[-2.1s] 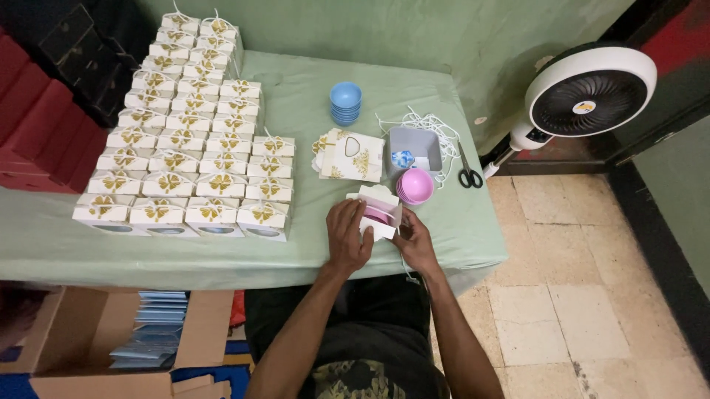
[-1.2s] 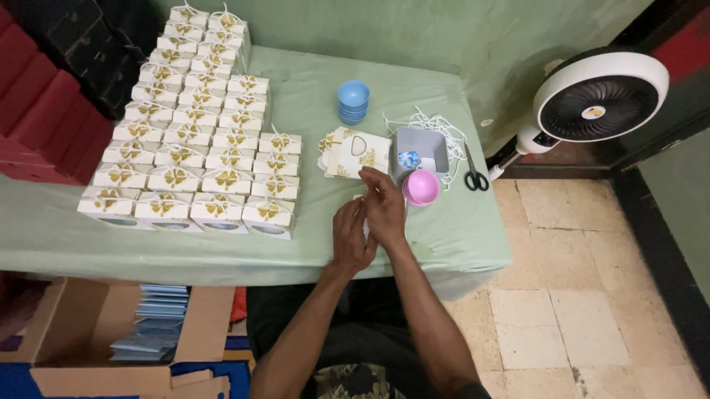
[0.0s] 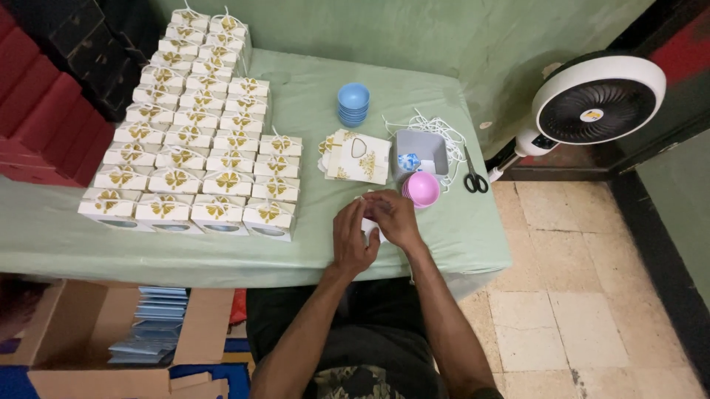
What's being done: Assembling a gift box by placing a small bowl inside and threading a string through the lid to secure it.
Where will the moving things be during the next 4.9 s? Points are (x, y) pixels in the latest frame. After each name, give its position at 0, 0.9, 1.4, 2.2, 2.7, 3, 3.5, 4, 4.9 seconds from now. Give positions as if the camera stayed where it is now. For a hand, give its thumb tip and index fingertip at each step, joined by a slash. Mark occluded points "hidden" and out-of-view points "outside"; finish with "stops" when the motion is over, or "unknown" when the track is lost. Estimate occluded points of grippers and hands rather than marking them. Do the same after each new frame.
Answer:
white string: hidden hidden hidden hidden hidden hidden (409, 266) (407, 248) (382, 215)
left hand: (377, 227)/(364, 200) (352, 206)/(355, 215) (353, 208)/(356, 215) (352, 208)/(355, 214) (350, 211)/(361, 210) (354, 210)/(359, 210) (349, 211)/(354, 213) (348, 212)/(352, 211) (339, 223)/(337, 224)
right hand: (369, 208)/(361, 199) (369, 210)/(371, 205) (366, 212)/(366, 208) (367, 212)/(366, 209) (364, 211)/(365, 209) (364, 211)/(365, 209) (364, 209)/(363, 205) (413, 239)/(416, 217) (403, 226)/(400, 228)

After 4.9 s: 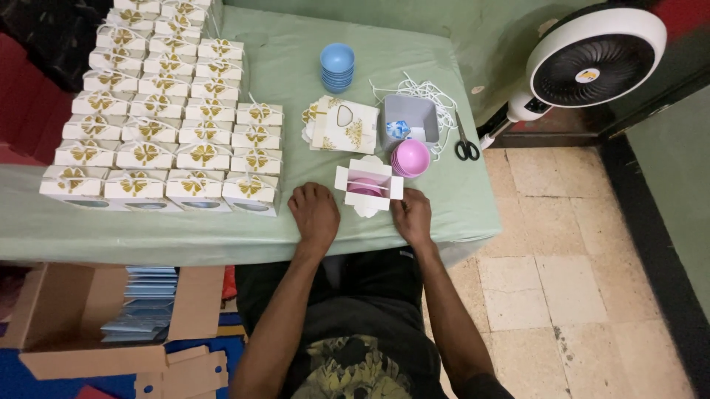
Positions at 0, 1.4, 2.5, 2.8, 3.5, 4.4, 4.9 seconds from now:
left hand: (327, 195)/(325, 197) (321, 184)/(324, 186) (321, 192)/(329, 190) (324, 193)/(332, 194) (331, 207)/(333, 192) (352, 206)/(335, 173) (367, 214)/(357, 179)
right hand: (394, 197)/(390, 198) (400, 196)/(394, 191) (402, 202)/(395, 203) (401, 203)/(392, 203) (389, 210)/(392, 198) (376, 215)/(399, 181) (371, 215)/(383, 178)

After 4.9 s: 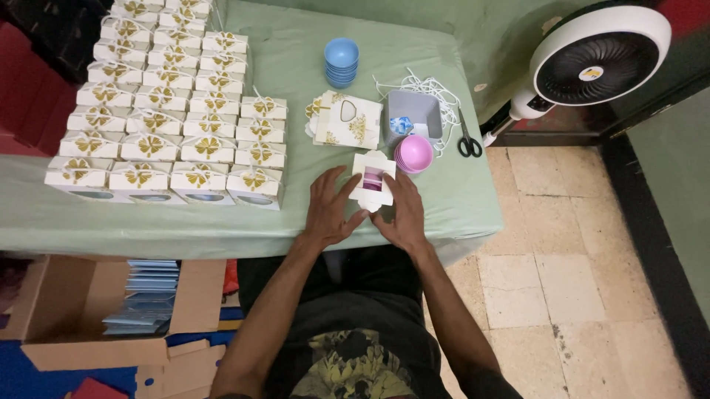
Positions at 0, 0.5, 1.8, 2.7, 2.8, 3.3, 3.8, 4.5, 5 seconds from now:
left hand: (369, 210)/(360, 175) (369, 211)/(361, 175) (368, 176)/(364, 180) (366, 183)/(364, 178) (367, 184)/(365, 178) (366, 183)/(364, 178) (368, 185)/(370, 178) (371, 179)/(365, 182) (369, 178)/(362, 182)
right hand: (373, 211)/(385, 174) (369, 209)/(383, 171) (386, 182)/(384, 173) (395, 169)/(392, 171) (395, 166)/(392, 178) (390, 166)/(396, 174) (383, 165)/(382, 181) (380, 169)/(380, 176) (379, 171)/(378, 173)

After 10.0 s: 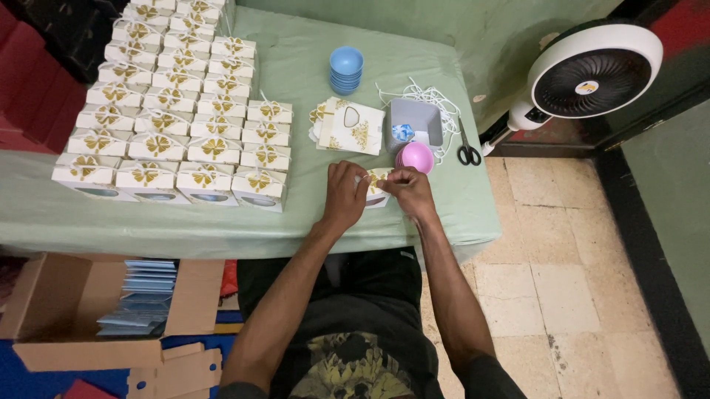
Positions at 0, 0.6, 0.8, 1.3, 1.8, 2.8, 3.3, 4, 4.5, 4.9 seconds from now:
right hand: (378, 185)/(385, 182) (379, 184)/(386, 183) (380, 184)/(385, 181) (375, 185)/(379, 183) (376, 186)/(378, 183) (374, 186)/(376, 182) (376, 180)/(375, 178) (375, 184)/(375, 181) (371, 184)/(375, 180) (377, 163)/(374, 156)

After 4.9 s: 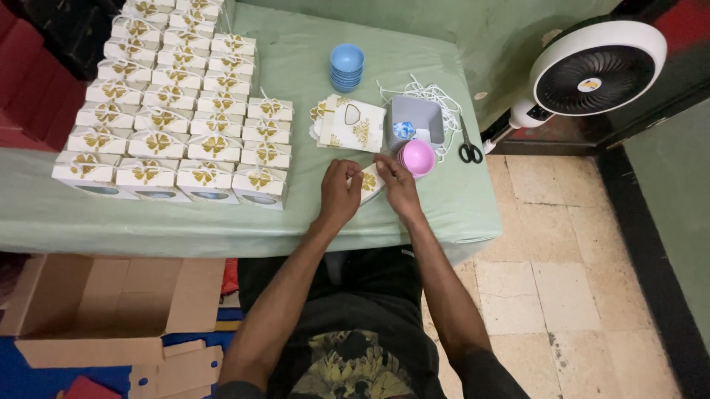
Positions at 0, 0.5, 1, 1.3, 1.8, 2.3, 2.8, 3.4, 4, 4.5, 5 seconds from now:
white string: hidden hidden hidden hidden hidden hidden hidden hidden (340, 193) (387, 203) (386, 206)
left hand: (359, 173)/(358, 173) (359, 175)/(356, 170) (359, 182)/(361, 180) (360, 185)/(360, 184) (359, 184)/(358, 186) (359, 184)/(357, 186) (360, 185)/(356, 187) (360, 182)/(356, 185) (360, 207)/(340, 172) (351, 212)/(344, 178) (352, 208)/(345, 183)
right hand: (379, 161)/(375, 154) (377, 178)/(379, 174) (382, 182)/(378, 176) (381, 184)/(377, 177) (380, 186)/(376, 180) (380, 186)/(377, 180) (380, 186)/(378, 181) (380, 185)/(377, 180) (403, 197)/(397, 177) (390, 199)/(387, 185) (386, 198)/(385, 192)

